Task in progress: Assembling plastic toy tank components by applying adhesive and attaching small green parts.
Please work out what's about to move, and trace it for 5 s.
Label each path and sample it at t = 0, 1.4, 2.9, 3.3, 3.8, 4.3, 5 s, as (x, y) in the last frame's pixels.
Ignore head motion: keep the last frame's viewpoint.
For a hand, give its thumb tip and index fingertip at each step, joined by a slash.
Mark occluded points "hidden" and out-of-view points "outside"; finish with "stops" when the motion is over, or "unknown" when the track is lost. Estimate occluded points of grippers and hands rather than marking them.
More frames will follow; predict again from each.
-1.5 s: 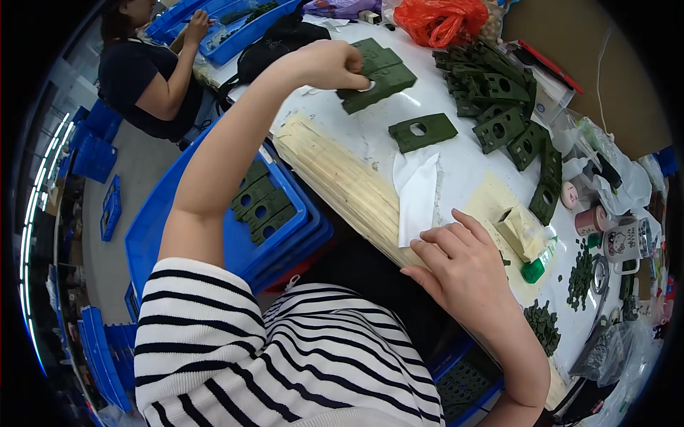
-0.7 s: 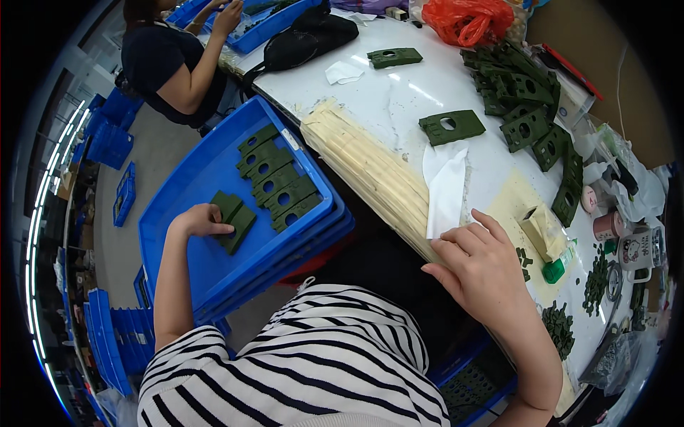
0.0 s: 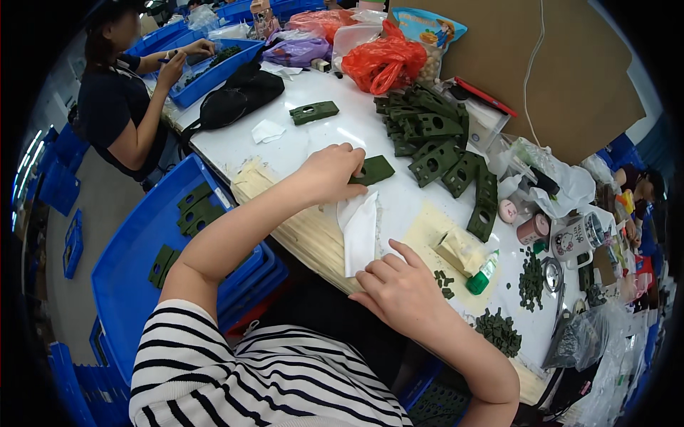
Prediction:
bunch of green toy tank hulls: (164, 267) (164, 267) (164, 267) (164, 267) (181, 280) (191, 282) (195, 280)
green toy tank hull: (370, 171) (194, 181) stops
green toy tank hull: (314, 112) (314, 112) (219, 146) (150, 246) (160, 250) (178, 243) (182, 243)
left hand: (360, 188)/(351, 171) (189, 195)/(187, 184) (211, 162)/(209, 126) (150, 260)/(141, 244) (176, 271)/(152, 246) (192, 300)/(179, 243) (186, 222)/(181, 215)
right hand: (356, 297)/(369, 283) (347, 317)/(353, 301) stops

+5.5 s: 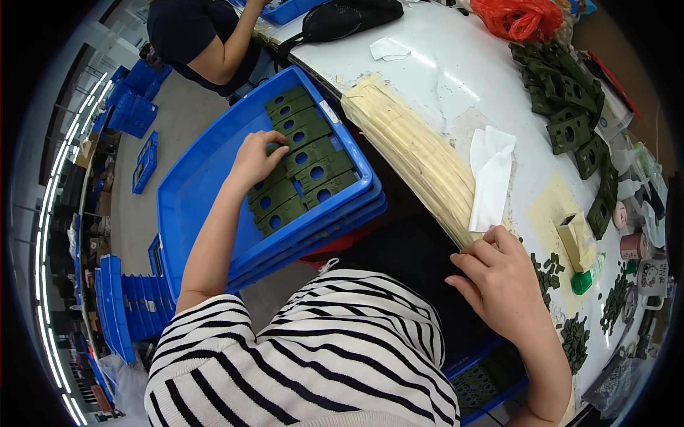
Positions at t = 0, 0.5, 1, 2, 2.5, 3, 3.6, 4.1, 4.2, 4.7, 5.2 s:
green toy tank hull: (573, 93) (573, 93) (573, 93) (573, 93) hidden hidden (590, 148) (580, 176) (576, 186) (574, 192) (573, 206)
left hand: (284, 149)/(280, 140) (287, 156)/(282, 143) (271, 166)/(262, 149) (474, 47)/(491, 22) (583, 103)/(591, 96) (584, 100)/(592, 93) (574, 157)/(598, 109) (563, 183)/(596, 135) (559, 191)/(596, 143) (557, 199)/(595, 155) (553, 211)/(598, 173)
right hand: (454, 282)/(461, 263) (455, 282)/(462, 264) (449, 284)/(457, 265) (458, 305)/(480, 293) (490, 260)/(514, 259) (504, 239)/(519, 241) (623, 275)/(625, 278) (625, 272)/(627, 276) (633, 240)/(634, 241) (613, 218)/(608, 209) (605, 223)/(606, 220)

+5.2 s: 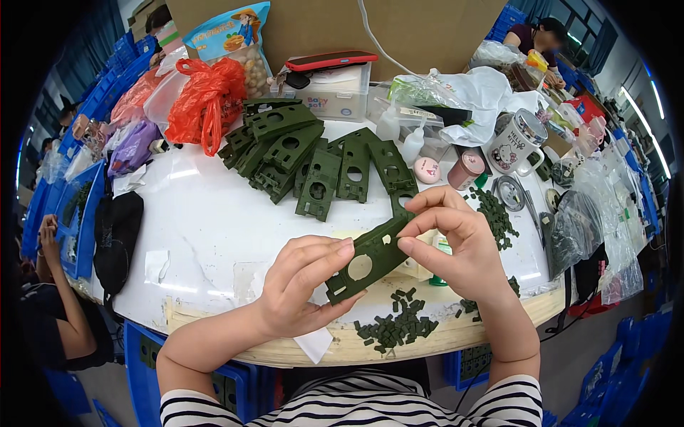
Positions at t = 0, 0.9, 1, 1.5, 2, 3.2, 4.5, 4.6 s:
green toy tank hull: (367, 260) (365, 263) (365, 265) (367, 266) (368, 268) (353, 249) (364, 266) (364, 267)
green and white glue bottle: (440, 256) (440, 256) (440, 256) hidden hidden (443, 260) (445, 224) (446, 225)
left hand: (354, 286)/(350, 245) (350, 289)/(342, 247) (352, 291)/(347, 255) (357, 291)/(351, 266) (358, 294)/(353, 271) (344, 277)/(323, 221) (354, 296)/(337, 249) (355, 297)/(338, 252)
right hand: (405, 246)/(405, 238) (411, 247)/(403, 231) (404, 251)/(400, 238) (395, 252)/(399, 242) (392, 254)/(400, 247) (465, 254)/(438, 248) (443, 231)/(428, 214) (437, 234)/(428, 213)

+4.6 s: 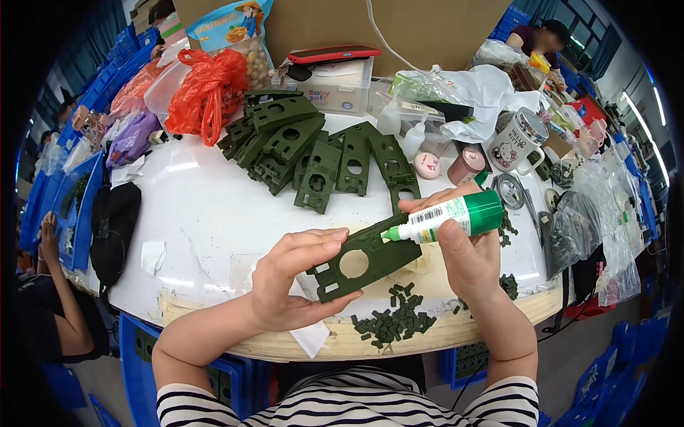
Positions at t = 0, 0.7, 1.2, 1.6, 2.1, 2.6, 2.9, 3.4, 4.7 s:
green toy tank hull: (363, 258) (364, 257) (362, 256) (362, 255) (362, 255) (351, 250) (366, 283) (370, 310) (370, 310)
green and white glue bottle: (447, 218) (447, 218) (447, 218) (447, 219) (448, 219) (459, 212) (450, 234) (412, 254) (412, 256)
left hand: (353, 290)/(338, 243) (355, 288)/(340, 242) (351, 287)/(335, 237) (351, 286)/(335, 237) (347, 288)/(332, 238) (336, 294)/(311, 204) (340, 272)/(362, 220) (350, 297)/(378, 250) (348, 295)/(375, 249)
right hand: (439, 226)/(429, 205) (440, 224)/(430, 207) (439, 226)/(430, 205) (439, 227)/(430, 206) (438, 227)/(430, 208) (480, 208)/(441, 202) (455, 249)/(430, 221) (400, 279)/(392, 239) (397, 279)/(390, 245)

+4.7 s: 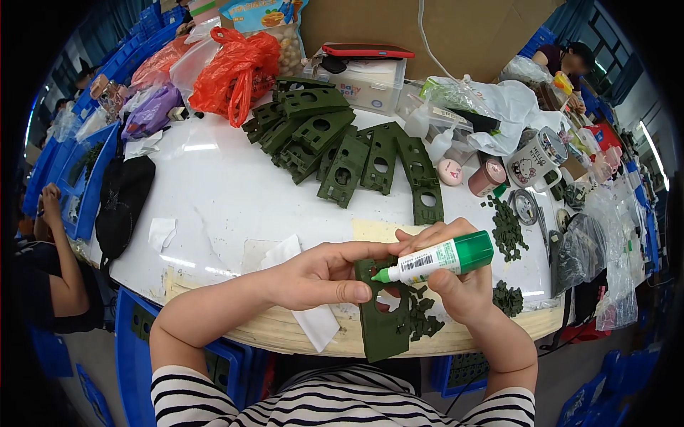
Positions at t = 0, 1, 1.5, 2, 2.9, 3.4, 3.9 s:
green toy tank hull: (384, 309) (378, 307) (378, 307) (379, 307) (377, 304) (278, 241) (286, 240)
green and white glue bottle: (437, 258) (460, 240) (461, 240) (461, 240) (469, 234) (481, 224) (483, 223)
left hand: (367, 292)/(396, 249) (362, 291)/(399, 246) (364, 291)/(397, 242) (360, 290)/(399, 246) (362, 290)/(396, 238) (252, 246)/(283, 207) (316, 157)/(295, 147)
right hand: (420, 280)/(414, 246) (466, 249)/(443, 232) unknown

